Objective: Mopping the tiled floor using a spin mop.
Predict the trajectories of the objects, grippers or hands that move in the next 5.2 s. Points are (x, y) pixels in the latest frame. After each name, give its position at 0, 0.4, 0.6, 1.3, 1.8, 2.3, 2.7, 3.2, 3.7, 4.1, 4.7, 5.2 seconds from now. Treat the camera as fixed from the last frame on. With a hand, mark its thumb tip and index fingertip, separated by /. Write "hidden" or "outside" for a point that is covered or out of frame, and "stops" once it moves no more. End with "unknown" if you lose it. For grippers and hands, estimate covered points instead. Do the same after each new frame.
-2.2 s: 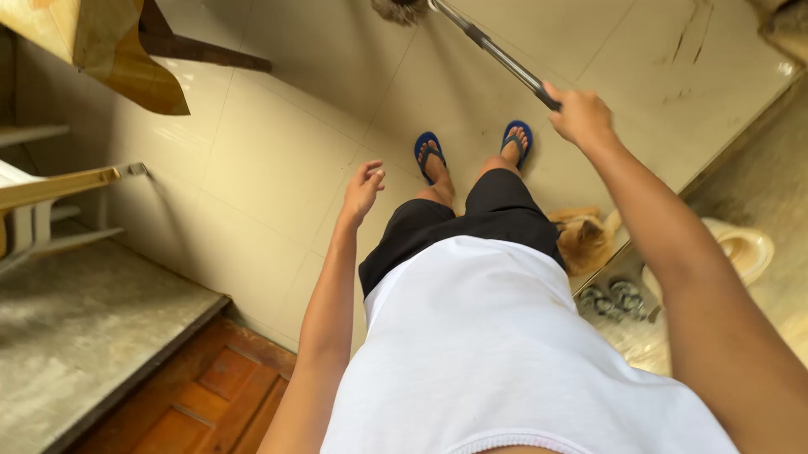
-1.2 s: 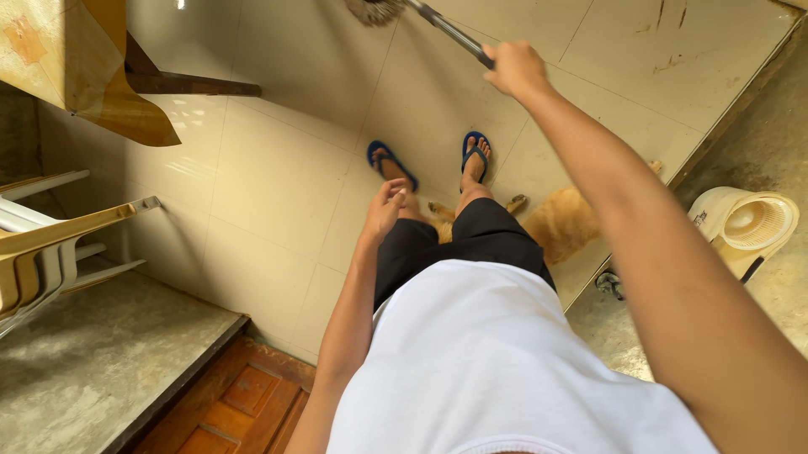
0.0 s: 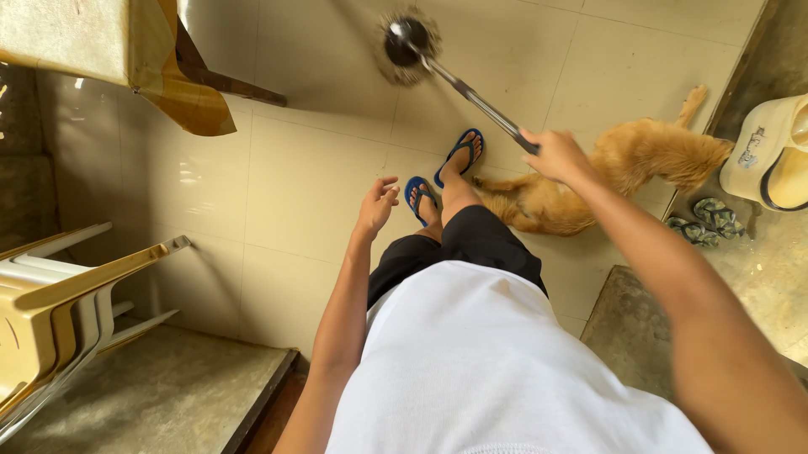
spin mop with metal handle: (462, 87) (414, 56) (439, 89) (494, 149) outside (531, 116) (549, 144) outside outside (573, 91) outside outside
left hand: (396, 189)/(395, 178) (383, 217)/(381, 206) (387, 222)/(386, 212) (427, 198)/(429, 188) (372, 208)/(373, 199) (418, 179)/(418, 170) (443, 171)/(446, 164) (425, 139)/(423, 134) (415, 135)/(413, 130) (425, 136)/(427, 130) (422, 128)/(421, 124) (402, 153)/(401, 147)
right hand: (526, 159)/(521, 130) (462, 126)/(460, 102) (493, 158)/(491, 135) (523, 238)/(528, 218) (497, 67)/(506, 49) (555, 212)/(564, 192) (556, 243)/(567, 227) (575, 49)/(584, 35) (577, 23)/(588, 4) (602, 192)/(608, 170) (576, 55)/(581, 42) (551, 26)/outside

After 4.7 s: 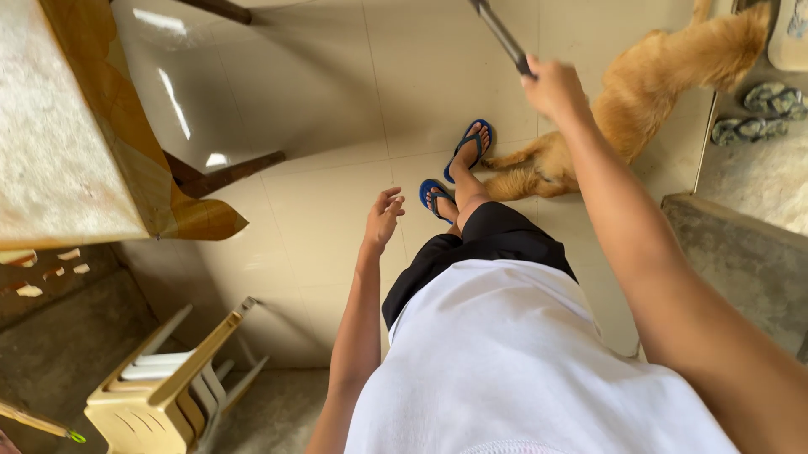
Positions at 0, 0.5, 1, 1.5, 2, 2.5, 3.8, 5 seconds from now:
spin mop with metal handle: (481, 6) outside (476, 170) (368, 215) (431, 189) (494, 117) (510, 127) (450, 192)
left hand: (399, 199)/(399, 188) (390, 224)/(389, 213) (399, 264)/(397, 252) (407, 299)/(403, 287) (396, 280)/(392, 269) (494, 238)/(485, 235) (527, 243)/(516, 241) (539, 266)/(530, 264)
right hand: (524, 79)/(526, 60) (492, 46)/(486, 9) (612, 207)/(570, 182) (466, 207)/(434, 199) (552, 196)/(518, 179) (612, 12)/(572, 21) (623, 11)/(579, 21) (532, 118)/(502, 122)

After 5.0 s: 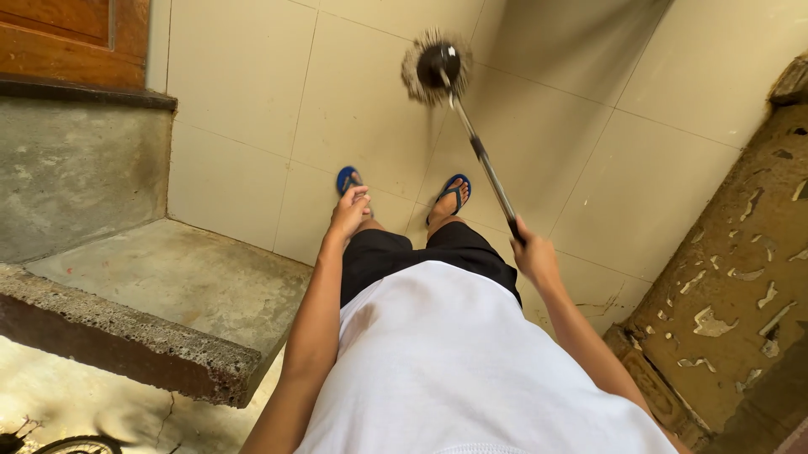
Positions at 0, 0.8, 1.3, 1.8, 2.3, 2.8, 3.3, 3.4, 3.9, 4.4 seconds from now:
spin mop with metal handle: (477, 146) (380, 26) (379, 169) (301, 17) outside (320, 164) (271, 89) (254, 52) outside (252, 146)
left hand: (366, 198)/(366, 189) (301, 206)/(304, 198) (234, 163)/(241, 155) (220, 158)/(228, 151) (209, 179)/(214, 171) (197, 184)/(205, 174) (199, 195)/(206, 186) (190, 192)/(198, 183) (185, 212)/(192, 206) (158, 209)/(165, 200)
right hand: (513, 240)/(517, 216) (422, 109)/(421, 83) (414, 269)/(426, 243) (347, 98)/(354, 79) (325, 57)/(325, 36) (364, 252)/(369, 225) (316, 167)/(324, 144) (305, 126)/(308, 103) (274, 54)/(273, 28) (298, 226)/(305, 196)

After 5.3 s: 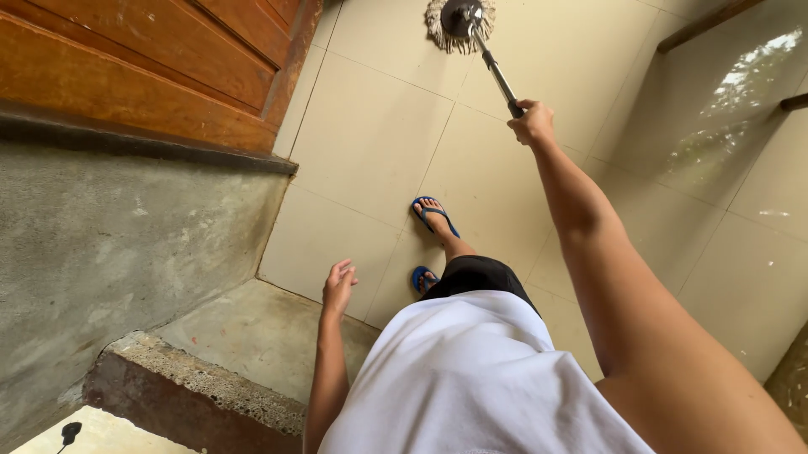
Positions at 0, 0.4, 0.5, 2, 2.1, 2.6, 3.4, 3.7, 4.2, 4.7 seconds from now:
spin mop with metal handle: (489, 59) (504, 123) (512, 146) (459, 91) (472, 121) (508, 236) (419, 72) (430, 111) (486, 246) (427, 191)
left hand: (352, 270)/(350, 262) (364, 268)/(361, 259) (368, 269)/(365, 260) (367, 271)/(364, 263) (371, 269)/(369, 260) (387, 282)/(386, 271) (353, 274)/(351, 266) (359, 276)/(356, 266) (379, 308)/(378, 296) (371, 343)/(369, 331)
right hand: (511, 124)/(518, 104) (543, 198)/(543, 176) (553, 224)/(555, 200) (505, 160)/(502, 139) (524, 194)/(522, 169) (570, 313)/(571, 288) (456, 131)/(458, 109) (476, 174)/(469, 153) (569, 309)/(561, 282) (476, 234)/(476, 218)

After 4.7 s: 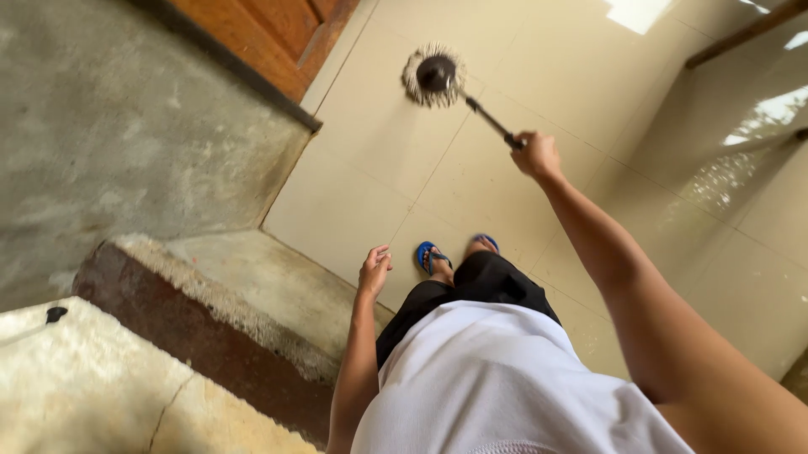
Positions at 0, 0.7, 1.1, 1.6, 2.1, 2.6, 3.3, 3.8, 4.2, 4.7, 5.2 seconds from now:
spin mop with metal handle: (472, 103) (548, 204) (593, 255) (489, 173) (470, 158) (578, 247) (498, 203) (410, 149) (470, 194) (547, 262) (445, 205)
left hand: (389, 255)/(387, 247) (472, 313)/(466, 302) (487, 328)/(481, 318) (452, 334)/(447, 323) (429, 338)/(424, 329) (472, 314)/(465, 303) (438, 315)/(432, 305) (409, 334)/(405, 326) (445, 327)/(439, 317) (477, 337)/(470, 324) (444, 329)/(438, 317)
right hand: (515, 153)/(516, 139) (616, 267)/(612, 245) (689, 316)/(674, 291) (551, 214)/(537, 197) (529, 200)/(514, 184) (692, 295)/(665, 271) (580, 235)/(562, 218) (465, 179)/(451, 170) (543, 225)/(523, 214) (639, 301)/(617, 283) (514, 232)/(493, 220)

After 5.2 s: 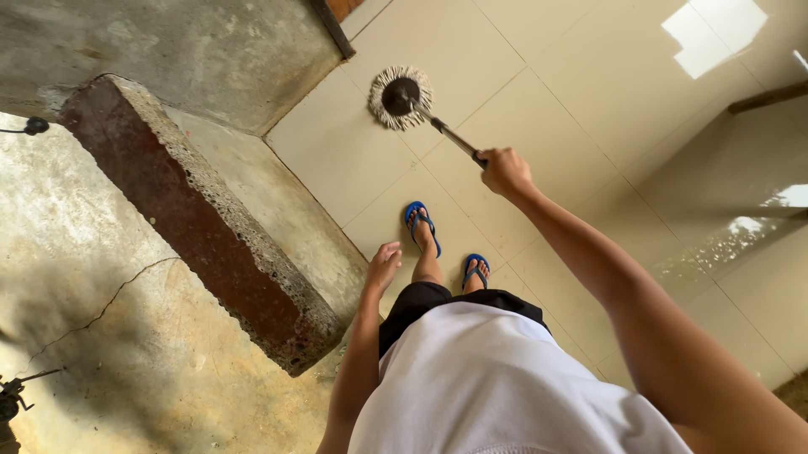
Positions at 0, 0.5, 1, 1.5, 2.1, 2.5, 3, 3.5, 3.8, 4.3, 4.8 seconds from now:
spin mop with metal handle: (438, 125) (415, 90) (518, 194) (586, 282) (552, 157) (552, 142) (605, 295) (596, 279) (572, 220) (578, 201) (603, 294)
left hand: (399, 252)/(398, 243) (371, 242)/(369, 237) (422, 260)/(420, 250) (461, 265)/(460, 255) (418, 267)/(415, 257) (407, 280)/(405, 270) (470, 275)/(469, 264) (466, 280)/(463, 269) (438, 288)/(436, 276) (427, 307)/(424, 296) (467, 293)/(465, 280)
right hand: (495, 171)/(480, 156) (462, 149)/(456, 131) (583, 265)/(578, 248) (640, 381)/(639, 362) (578, 225)/(580, 211) (574, 212)/(578, 191) (657, 392)/(655, 367) (631, 369)/(632, 346) (596, 291)/(596, 270) (611, 272)/(606, 252) (646, 384)/(645, 357)

